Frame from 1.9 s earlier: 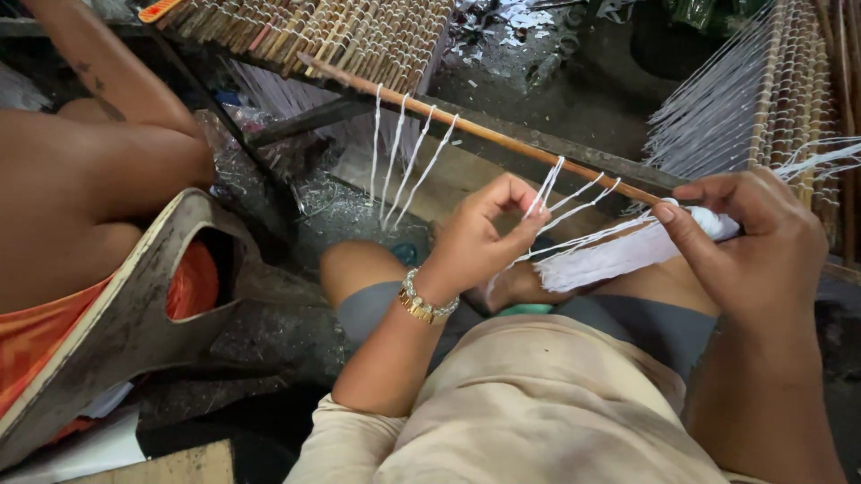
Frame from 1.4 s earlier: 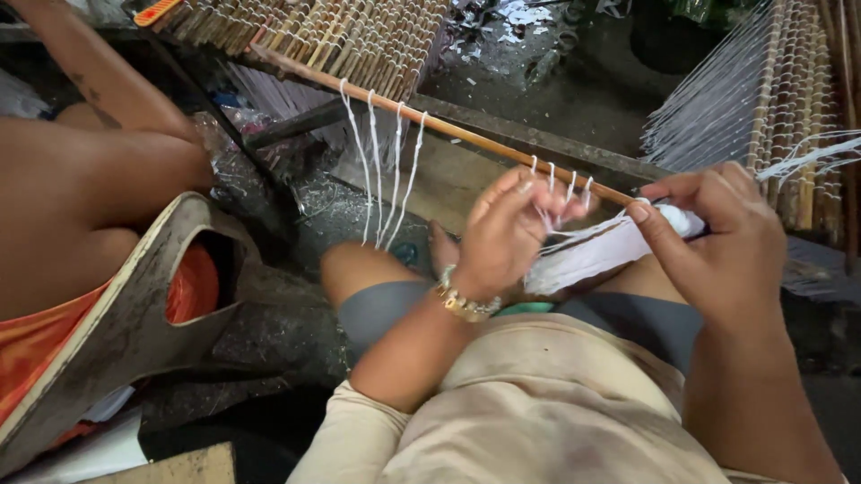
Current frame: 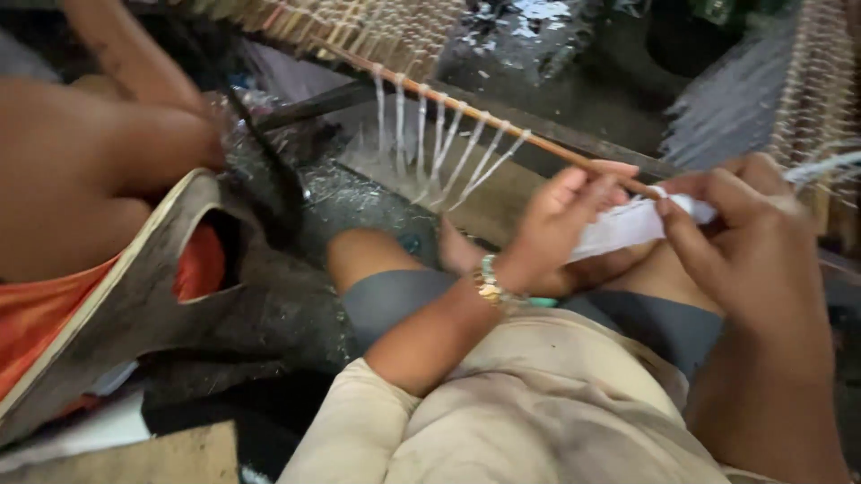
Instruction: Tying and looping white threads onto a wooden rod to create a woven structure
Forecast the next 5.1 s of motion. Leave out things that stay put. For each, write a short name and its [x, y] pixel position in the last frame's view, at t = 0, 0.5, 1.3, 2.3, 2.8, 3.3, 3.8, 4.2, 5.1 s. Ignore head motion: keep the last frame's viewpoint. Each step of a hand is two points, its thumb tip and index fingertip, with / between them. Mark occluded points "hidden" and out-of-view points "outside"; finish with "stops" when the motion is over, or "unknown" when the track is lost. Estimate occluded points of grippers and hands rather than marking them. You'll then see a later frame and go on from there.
wooden rod with thread loops: [491, 121] [467, 104] [425, 102] [431, 98] [433, 103] [434, 93] [469, 85] [531, 53] [431, 98]
bundle of white threads: [635, 223] [633, 233] [622, 229] [608, 244] [618, 246] [606, 246] [644, 232] [669, 222] [620, 233]
left hand: [607, 181]/[624, 169] [617, 222]/[631, 214] [604, 216]/[607, 212] [555, 195]/[557, 183] [542, 182]/[541, 187] [519, 160]/[523, 191] [471, 165]/[482, 201] [464, 224]/[481, 223] [577, 189]/[590, 199]
right hand: [670, 203]/[667, 189] [641, 211]/[660, 199] [655, 199]/[644, 195] [642, 204]/[666, 208] [656, 206]/[650, 181] [643, 207]/[627, 180] [687, 183]/[684, 162] [727, 154]/[719, 142] [670, 202]/[679, 207]

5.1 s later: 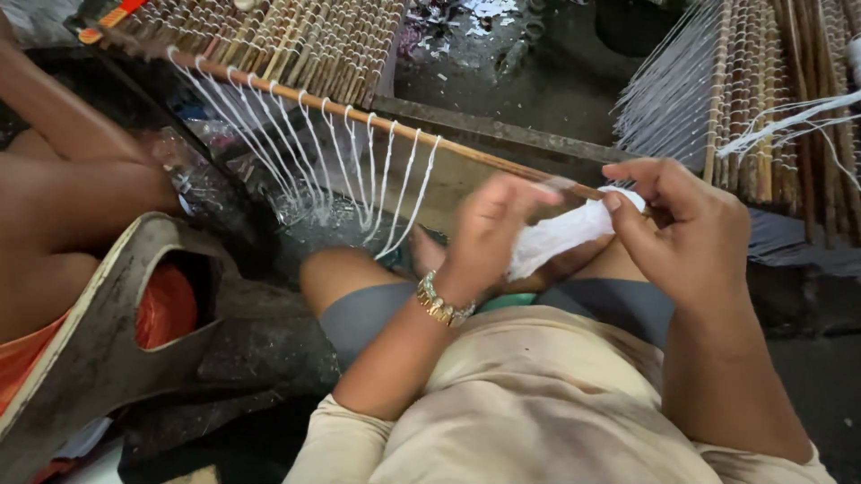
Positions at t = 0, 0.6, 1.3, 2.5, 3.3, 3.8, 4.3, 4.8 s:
wooden rod with thread loops: [370, 120] [368, 90] [374, 93] [378, 102] [437, 79] [375, 96] [365, 92] [349, 97]
bundle of white threads: [572, 229] [576, 220] [572, 226] [561, 220] [588, 202] [579, 225] [562, 234] [570, 231]
left hand: [524, 192]/[539, 199] [556, 214]/[557, 197] [549, 196]/[556, 196] [446, 151]/[456, 166] [543, 213]/[552, 193] [566, 204]/[566, 197] [554, 199]/[554, 196] [547, 199]/[552, 173]
right hand: [614, 194]/[623, 197] [604, 190]/[598, 192] [594, 187]/[612, 197] [600, 181]/[593, 179] [660, 159]/[638, 149] [611, 190]/[609, 185] [619, 185]/[599, 172] [605, 191]/[586, 168]

